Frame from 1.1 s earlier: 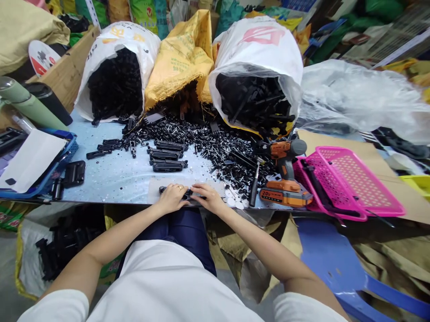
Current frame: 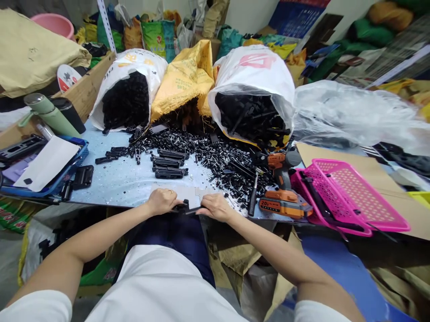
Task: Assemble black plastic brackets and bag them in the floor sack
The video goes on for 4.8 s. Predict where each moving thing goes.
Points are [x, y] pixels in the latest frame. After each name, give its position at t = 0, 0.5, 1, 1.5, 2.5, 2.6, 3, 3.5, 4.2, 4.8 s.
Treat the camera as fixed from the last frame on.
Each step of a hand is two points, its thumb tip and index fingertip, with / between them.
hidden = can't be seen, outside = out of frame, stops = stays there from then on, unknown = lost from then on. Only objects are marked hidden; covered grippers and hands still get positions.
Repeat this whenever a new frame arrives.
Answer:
black hinged plastic bracket: [183, 207] [177, 233] [172, 212] [178, 259] hidden hidden hidden hidden hidden hidden
long black plastic strip: [195, 210] [192, 239] [189, 211] [196, 263] hidden hidden hidden hidden hidden hidden
black hinged plastic bracket: hidden hidden hidden hidden hidden hidden [184, 125] [190, 188] [182, 189] [177, 184]
left hand: [182, 202]/[172, 201] [170, 214]/[169, 227] [167, 199]/[158, 205] [161, 246]/[164, 239] [166, 181]/[166, 168] [163, 175]/[161, 164] [138, 150]/[135, 149] [155, 184]/[155, 186] [172, 187]/[174, 176] [173, 184]/[176, 173]
right hand: [197, 215]/[205, 210] [195, 218]/[191, 230] [186, 203]/[193, 207] [199, 249]/[196, 243] [162, 148]/[169, 142] [170, 137]/[176, 131] [184, 125]/[186, 122] [199, 189]/[197, 193] [181, 181]/[176, 171] [176, 186]/[176, 171]

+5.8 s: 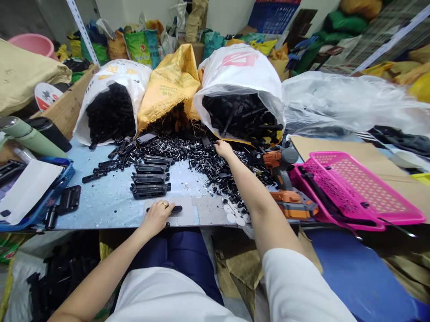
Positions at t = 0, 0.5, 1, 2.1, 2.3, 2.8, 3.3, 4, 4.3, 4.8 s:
long black plastic strip: hidden hidden hidden [188, 219] [188, 220] [192, 215] [199, 216] stops
left hand: [167, 211]/[176, 205] [169, 212]/[175, 202] [167, 213]/[174, 204] [184, 226]/[179, 209] [182, 226]/[178, 209] [190, 215]/[188, 201] [197, 164]/[201, 162] [150, 204]/[152, 202] [153, 207]/[156, 203] [168, 213]/[170, 206]
right hand: [216, 145]/[217, 142] [208, 134]/[209, 131] [219, 154]/[218, 148] [186, 223]/[190, 217] [186, 222]/[188, 216] [190, 217]/[193, 212] [206, 189]/[204, 183] [206, 180]/[205, 177] [193, 200]/[193, 197] [185, 206]/[190, 207]

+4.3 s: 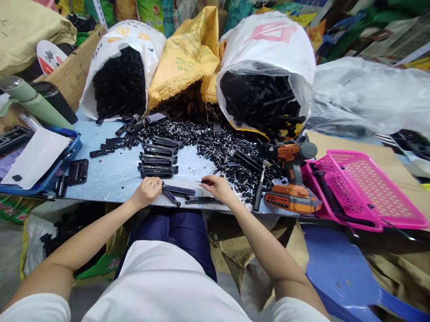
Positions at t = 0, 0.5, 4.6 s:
orange and grey cordless drill: [292, 170] [292, 170] [165, 136]
left hand: [161, 186]/[164, 183] [176, 194]/[178, 188] [175, 181]/[164, 164]
right hand: [201, 184]/[201, 181] [193, 189]/[197, 190] [144, 149]/[147, 147]

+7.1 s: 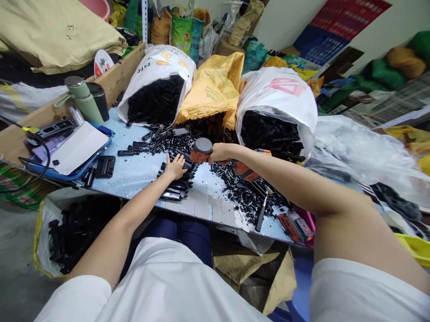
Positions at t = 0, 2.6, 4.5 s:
orange and grey cordless drill: [216, 155] [295, 196] [297, 194]
batch of assembled black brackets: [178, 179] [177, 175] [84, 235]
left hand: [187, 169]/[187, 161] [162, 193]/[160, 190] unknown
right hand: [210, 167]/[211, 164] [298, 189]/[317, 188] [102, 239]/[107, 220]

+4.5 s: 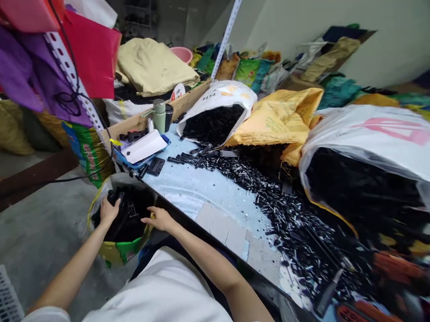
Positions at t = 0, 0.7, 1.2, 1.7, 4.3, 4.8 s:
right hand: [141, 219]/[146, 207] [244, 236]/[242, 233] unknown

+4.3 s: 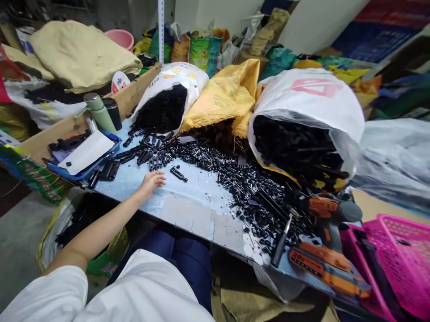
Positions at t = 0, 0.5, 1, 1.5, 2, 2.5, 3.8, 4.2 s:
short black plastic link: hidden hidden hidden [179, 204] [186, 214] [184, 212] [188, 213] [189, 215]
small flat black plastic insert: hidden hidden hidden [195, 191] [198, 204] [194, 209] [198, 215] [196, 215]
left hand: [161, 175]/[163, 173] [150, 133]/[150, 129] [159, 126]/[158, 126] [176, 206]/[176, 203] [182, 213]/[195, 210] [180, 217]/[186, 213] [177, 215]/[187, 214] [183, 216]/[192, 212]

